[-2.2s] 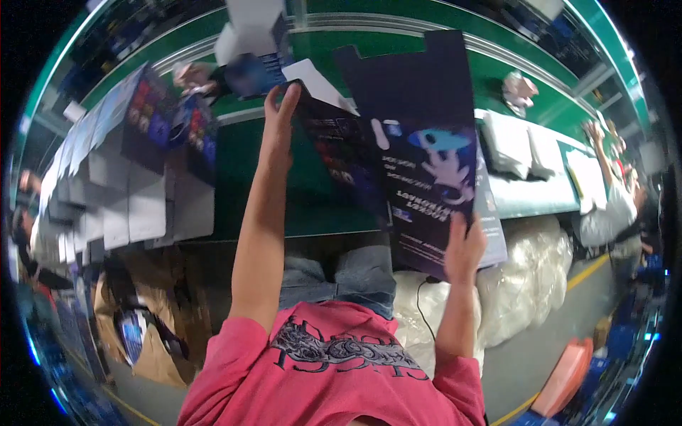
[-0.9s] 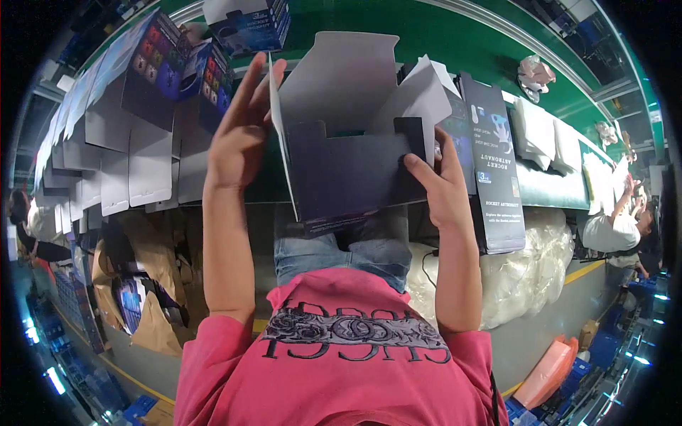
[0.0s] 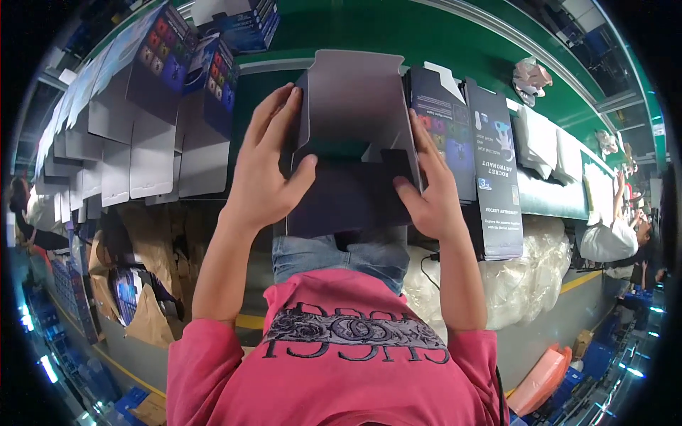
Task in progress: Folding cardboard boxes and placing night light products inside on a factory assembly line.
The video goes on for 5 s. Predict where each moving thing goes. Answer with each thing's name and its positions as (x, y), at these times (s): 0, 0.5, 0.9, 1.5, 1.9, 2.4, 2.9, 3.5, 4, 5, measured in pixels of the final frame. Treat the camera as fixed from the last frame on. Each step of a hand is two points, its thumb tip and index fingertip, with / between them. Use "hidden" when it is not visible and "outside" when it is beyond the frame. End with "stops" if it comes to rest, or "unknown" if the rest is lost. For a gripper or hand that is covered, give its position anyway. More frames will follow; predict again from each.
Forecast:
dark printed astronaut night light box: (352, 154) (356, 155) (352, 170) (338, 167) (349, 168) (338, 191) (338, 193) (346, 190) (376, 184) (343, 102)
left hand: (305, 159)/(297, 91) (299, 158)/(340, 91) (315, 153)/(326, 101) (352, 182)/(356, 129) (360, 181)/(360, 138) (328, 212)/(330, 179) (319, 266)/(270, 181) (329, 261)/(277, 180) (294, 250)/(294, 186) (304, 183)/(277, 148)
right hand: (405, 182)/(412, 118) (421, 193)/(406, 130) (393, 191)/(390, 139) (376, 189)/(370, 144) (416, 48)/(386, 57) (336, 185)/(317, 133) (337, 193)/(323, 125) (343, 181)/(329, 126) (385, 147)/(392, 123) (371, 186)/(375, 183)

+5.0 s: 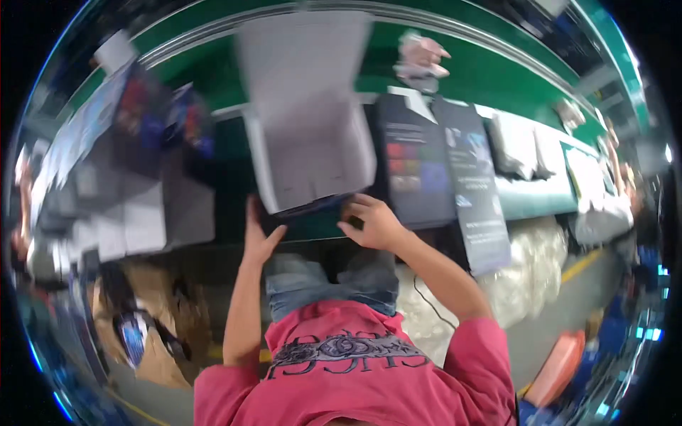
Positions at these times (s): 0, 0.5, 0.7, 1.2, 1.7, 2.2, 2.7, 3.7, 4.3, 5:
dark printed astronaut night light box: (309, 144) (276, 152) (271, 156) (299, 151) (308, 137) (319, 138) (291, 138) (254, 55) (232, 60) (203, 66)
dark printed astronaut night light box: (445, 170) (445, 170) (445, 170) (445, 170) (445, 170) (445, 170) (445, 170) (443, 172) (445, 180) (377, 150)
thin white foam sheet: hidden (509, 142) (539, 140) (293, 110) hidden hidden hidden hidden hidden hidden
left hand: (284, 226)/(255, 195) (284, 222)/(273, 211) (283, 222)/(271, 209) (281, 186)/(247, 145) (280, 180)/(267, 145) (288, 189)/(273, 152) (252, 170)/(252, 166) (287, 156)/(273, 139) (249, 110)/(238, 100) (257, 92)/(233, 85)
right hand: (346, 223)/(349, 220) (497, 145)/(510, 146) (526, 138)/(526, 143) (360, 163)/(356, 149) (297, 190)/(288, 179) (337, 201)/(326, 184) (375, 133)/(364, 117) (491, 223)/(493, 219) (505, 225)/(502, 219) (446, 245)/(449, 238)

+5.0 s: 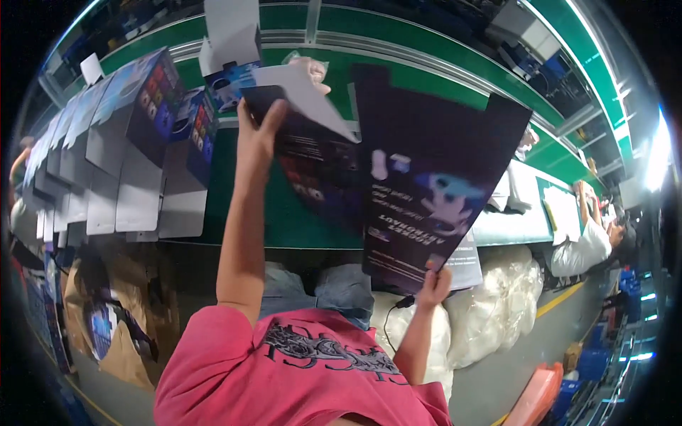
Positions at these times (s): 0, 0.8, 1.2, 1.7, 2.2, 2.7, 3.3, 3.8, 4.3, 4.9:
dark printed astronaut night light box: (373, 176) (332, 200) (323, 203) (319, 204) (324, 202) (323, 185) (320, 186) (324, 191) (329, 202) (349, 210)
left hand: (281, 100)/(254, 91) (283, 182)/(272, 120) (273, 210)/(254, 140) (275, 245)/(250, 186) (270, 228)/(268, 161) (267, 196)/(278, 138) (291, 153)/(301, 116) (332, 206)/(332, 163) (313, 199)/(314, 181) (316, 237)/(307, 190)
right hand: (430, 271)/(433, 264) (396, 205)/(380, 194) (367, 218)/(379, 191) (355, 228)/(376, 174) (366, 234)/(367, 177) (364, 213)/(370, 157) (367, 219)/(352, 170) (367, 189)/(359, 161) (320, 183)/(315, 158) (345, 200)/(345, 163)

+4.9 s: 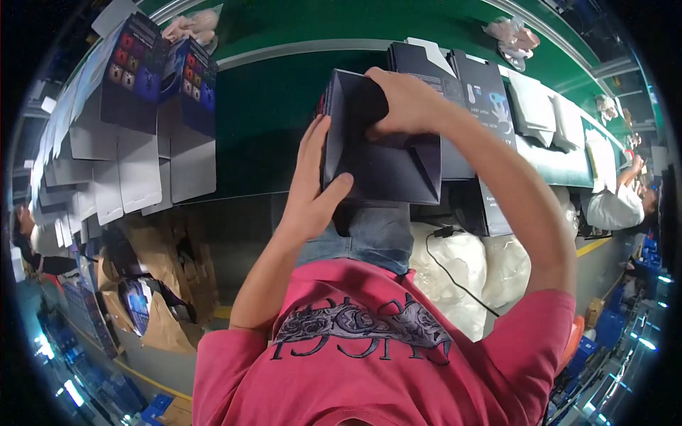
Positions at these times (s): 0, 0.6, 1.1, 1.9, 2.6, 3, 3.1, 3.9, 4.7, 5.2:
dark printed astronaut night light box: (382, 141) (330, 191) (282, 77) (313, 26) (322, 69) (331, 67) (335, 72) outside outside outside
flat printed astronaut box blank: (464, 106) (464, 106) (464, 106) (464, 106) (464, 106) (464, 106) (464, 106) (464, 106) (464, 106) (502, 141)
thin white foam sheet: hidden hidden (554, 116) (582, 67) hidden hidden hidden hidden hidden hidden
left hand: (344, 181)/(327, 124) (240, 289)/(198, 197) (285, 169)/(269, 136) (267, 86)/(231, 60) (302, 129)/(282, 91) (302, 132)/(284, 95) (306, 132)/(287, 95) outside (400, 96)/(379, 78) (427, 112)/(408, 88)
right hand: (376, 131)/(372, 87) (411, 66)/(391, 65) (351, 115)/(362, 101) (573, 92)/(579, 93) (320, 140)/(308, 135) (354, 143)/(358, 126) (359, 139)/(345, 110) (486, 204)/(494, 197) (516, 183)/(523, 185) (509, 174)/(514, 182)

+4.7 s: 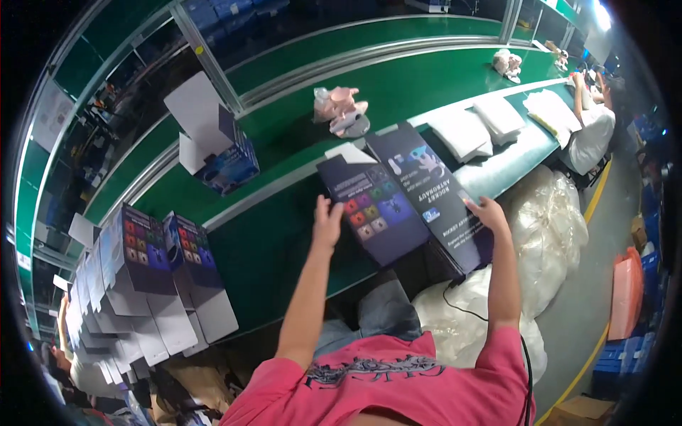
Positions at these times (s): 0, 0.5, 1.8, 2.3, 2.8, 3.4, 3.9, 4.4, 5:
flat printed astronaut box blank: (407, 202) (406, 196) (394, 167) (411, 189) (417, 187) (460, 113) (451, 140) stops
dark printed astronaut night light box: (139, 253) (139, 253) (139, 253) (139, 253) (139, 253) (139, 253) (139, 253) (205, 194) (363, 173)
left hand: (337, 203)/(318, 195) (357, 207)/(337, 195) (323, 155)/(284, 168) (356, 167)/(299, 167) (344, 193)/(298, 188) (438, 135)/(427, 134) (366, 258)/(353, 250) (257, 269)/(253, 269) (309, 249)/(286, 233)
right hand: (471, 205)/(481, 201) (457, 205)/(468, 206) (475, 199)/(464, 200) (478, 190)/(460, 179) (462, 167)/(456, 162) (483, 165)/(487, 145) (485, 168)/(485, 155) (411, 284)/(408, 283) (470, 180)/(465, 132)

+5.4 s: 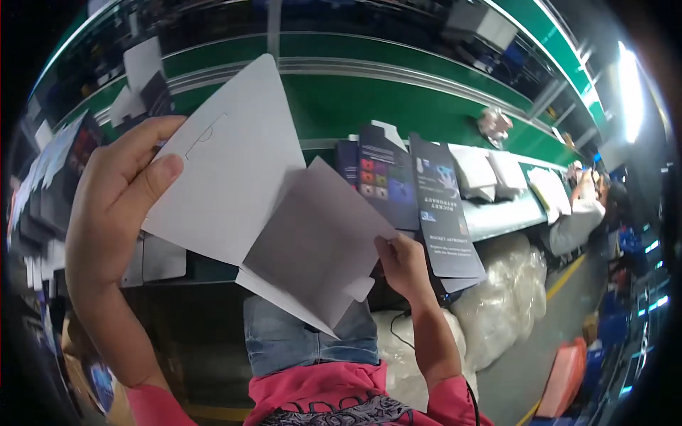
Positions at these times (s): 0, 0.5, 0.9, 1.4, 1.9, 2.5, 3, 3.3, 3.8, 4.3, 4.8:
dark printed astronaut night light box: (309, 240) (430, 122) (453, 118) (418, 102) stops
left hand: (178, 158)/(194, 138) (275, 201)/(267, 185) (300, 216)/(290, 201) unknown
right hand: (375, 246)/(375, 238) (496, 142)/(488, 140) (502, 138)/(496, 137) (478, 107)/(483, 112) (415, 131)/(416, 130) (290, 189)/(291, 184) (295, 186)/(299, 189) (297, 184)/(298, 185) (301, 190)/(302, 189) (291, 190)/(295, 192) (312, 217)/(315, 214)

